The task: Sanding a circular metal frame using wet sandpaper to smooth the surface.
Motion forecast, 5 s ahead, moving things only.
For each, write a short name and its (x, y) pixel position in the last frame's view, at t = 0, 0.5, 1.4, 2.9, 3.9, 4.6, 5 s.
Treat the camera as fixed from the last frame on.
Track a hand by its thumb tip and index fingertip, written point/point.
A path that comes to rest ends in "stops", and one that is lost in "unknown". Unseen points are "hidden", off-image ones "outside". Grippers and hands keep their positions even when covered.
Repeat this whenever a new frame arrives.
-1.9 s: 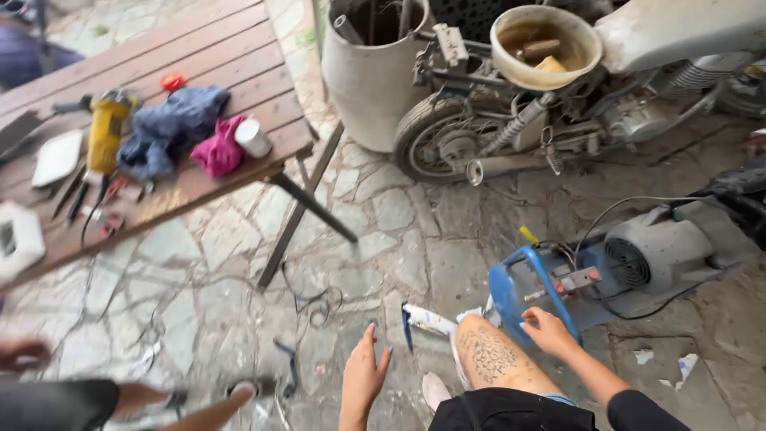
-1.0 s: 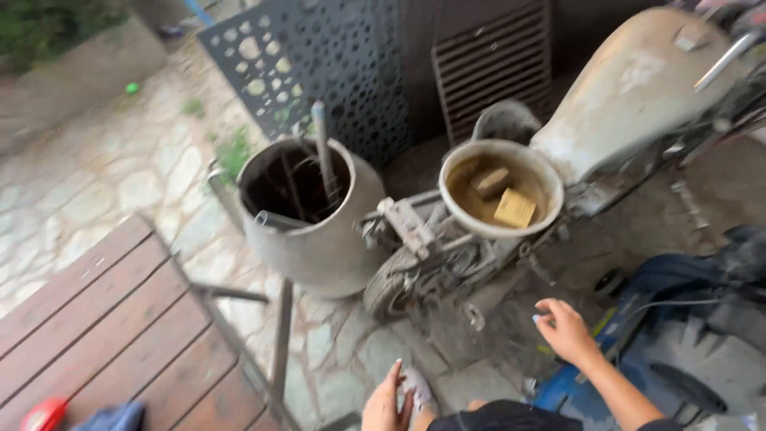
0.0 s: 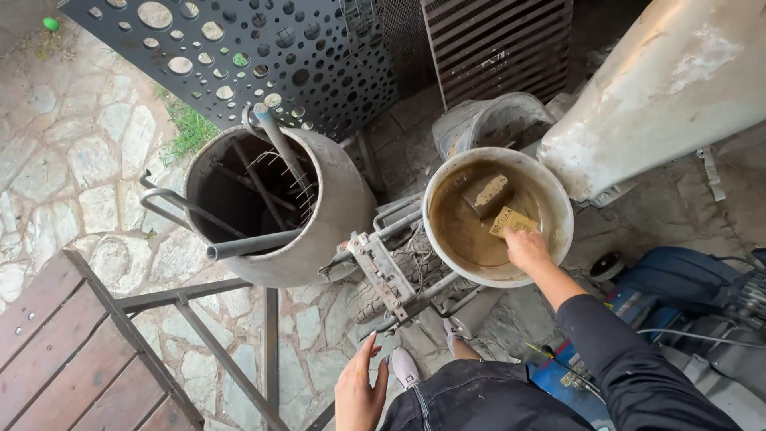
sandpaper sheet, black with yellow backing: (512, 224) (532, 203) (517, 222) hidden outside outside outside
left hand: (384, 363)/(372, 334) (396, 350)/(383, 318) (391, 382)/(371, 355) outside outside outside outside
right hand: (518, 245)/(507, 233) (570, 203)/(562, 192) (528, 220)/(517, 215) unknown

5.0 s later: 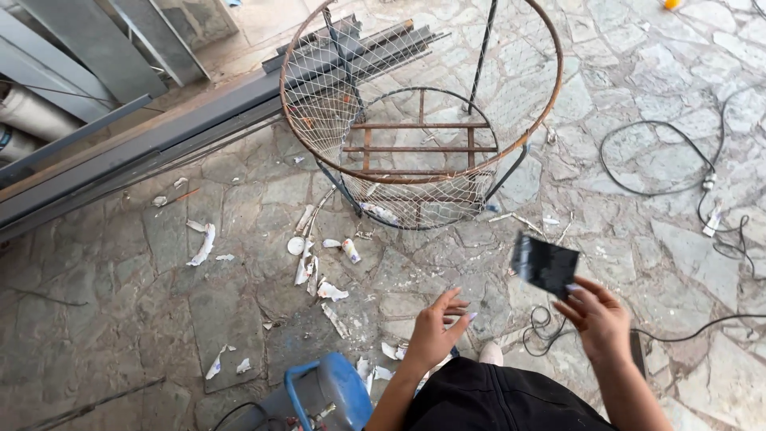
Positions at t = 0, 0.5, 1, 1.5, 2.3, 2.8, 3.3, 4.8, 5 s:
sandpaper sheet, black with yellow backing: (546, 266) (528, 273) (574, 259) (600, 266) (597, 281) (551, 282) (530, 288) (599, 268) (593, 274)
left hand: (470, 317)/(461, 288) (515, 285)/(511, 284) (542, 272)/(543, 273) (560, 277)/(563, 278) (555, 290)/(557, 290) (514, 296)/(514, 289) (493, 303)/(491, 295) (383, 326)/(384, 321) (384, 326)/(385, 321)
right hand: (575, 291)/(574, 281) (563, 284)/(561, 272) (612, 274)/(607, 261) (614, 268)/(613, 267) (604, 275)/(600, 275) (558, 276)/(551, 279) (540, 276)/(526, 278) (610, 263)/(581, 259) (604, 268)/(579, 267)

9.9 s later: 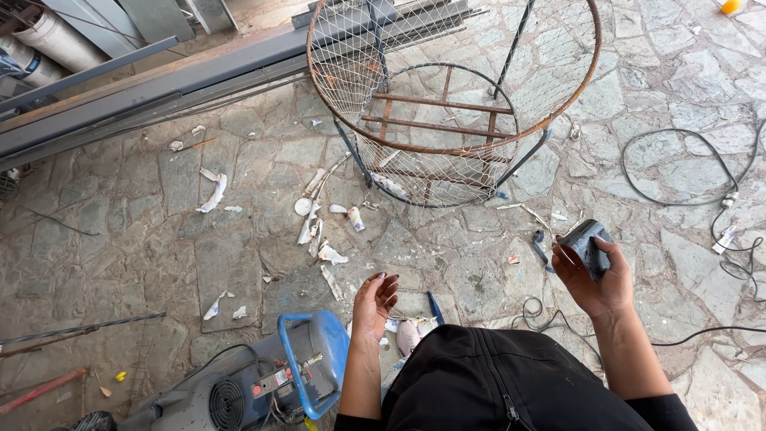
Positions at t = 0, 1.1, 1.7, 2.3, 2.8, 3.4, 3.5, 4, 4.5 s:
sandpaper sheet, black with yellow backing: (585, 247) (585, 246) (544, 245) (577, 222) (598, 113) (590, 83) (587, 85) (597, 80) (603, 48)
left hand: (382, 280)/(383, 275) (383, 280)/(384, 275) (356, 280)/(359, 277) (376, 219)/(381, 217) (464, 133)/(457, 128) (475, 130)/(458, 123) (474, 132)/(457, 125) (474, 131)/(456, 126) (479, 124)/(455, 128)
right hand: (595, 241)/(585, 246) (595, 239)/(585, 246) (553, 240)/(543, 238) (578, 214)/(581, 218) (606, 109)/(602, 113) (584, 78)/(590, 92) (600, 73)/(590, 93) (607, 69)/(589, 83) (587, 62)/(598, 49)

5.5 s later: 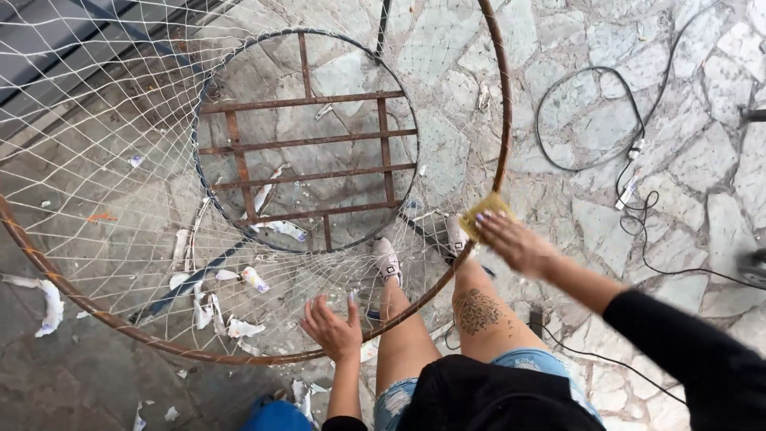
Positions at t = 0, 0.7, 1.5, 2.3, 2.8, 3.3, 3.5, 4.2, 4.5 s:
sandpaper sheet, black with yellow backing: (485, 218) (501, 135) (484, 202) (495, 74) (486, 49) (488, 132) (490, 111) (487, 173) (432, 256)
left hand: (351, 301)/(324, 299) (373, 287)/(353, 296) (375, 288)/(355, 295) stops
right hand: (494, 242)/(474, 221) (510, 169)/(492, 162) (510, 211)/(487, 205) (514, 96)/(491, 89) (499, 75)/(485, 66) (506, 125)/(488, 124) (510, 115)/(488, 115) (508, 179)/(491, 177) (452, 261)/(441, 259)

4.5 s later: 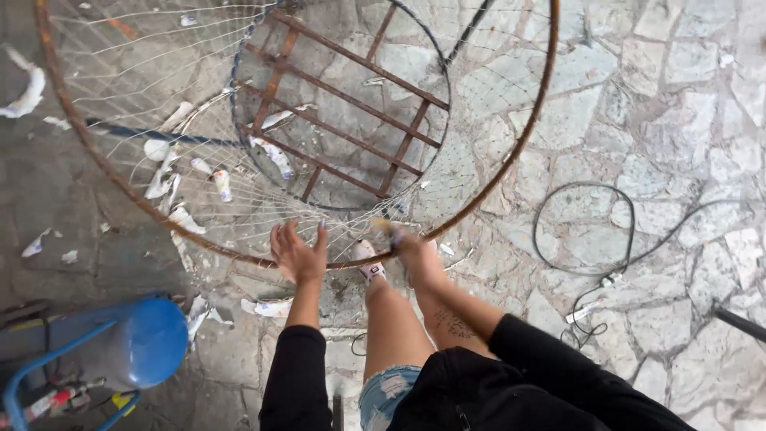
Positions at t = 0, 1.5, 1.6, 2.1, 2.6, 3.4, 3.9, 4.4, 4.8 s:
sandpaper sheet, black with yellow backing: (387, 229) (491, 165) (497, 165) (514, 140) (534, 111) (495, 162) (541, 88) (463, 201) (470, 205)
left hand: (323, 227)/(299, 222) (321, 224)/(308, 218) (321, 227)/(309, 219) (315, 229)/(297, 222) (317, 230)/(293, 220) (320, 231)/(295, 227) (325, 230)/(302, 222) (322, 232)/(303, 221) (207, 308)/(192, 289)
right hand: (401, 242)/(392, 237) (473, 178)/(504, 149) (468, 171)/(499, 148) (496, 157)/(522, 117) (507, 116)/(517, 96) (480, 172)/(487, 138) (516, 92)/(514, 74) (419, 206)/(428, 192) (497, 209)/(499, 212)

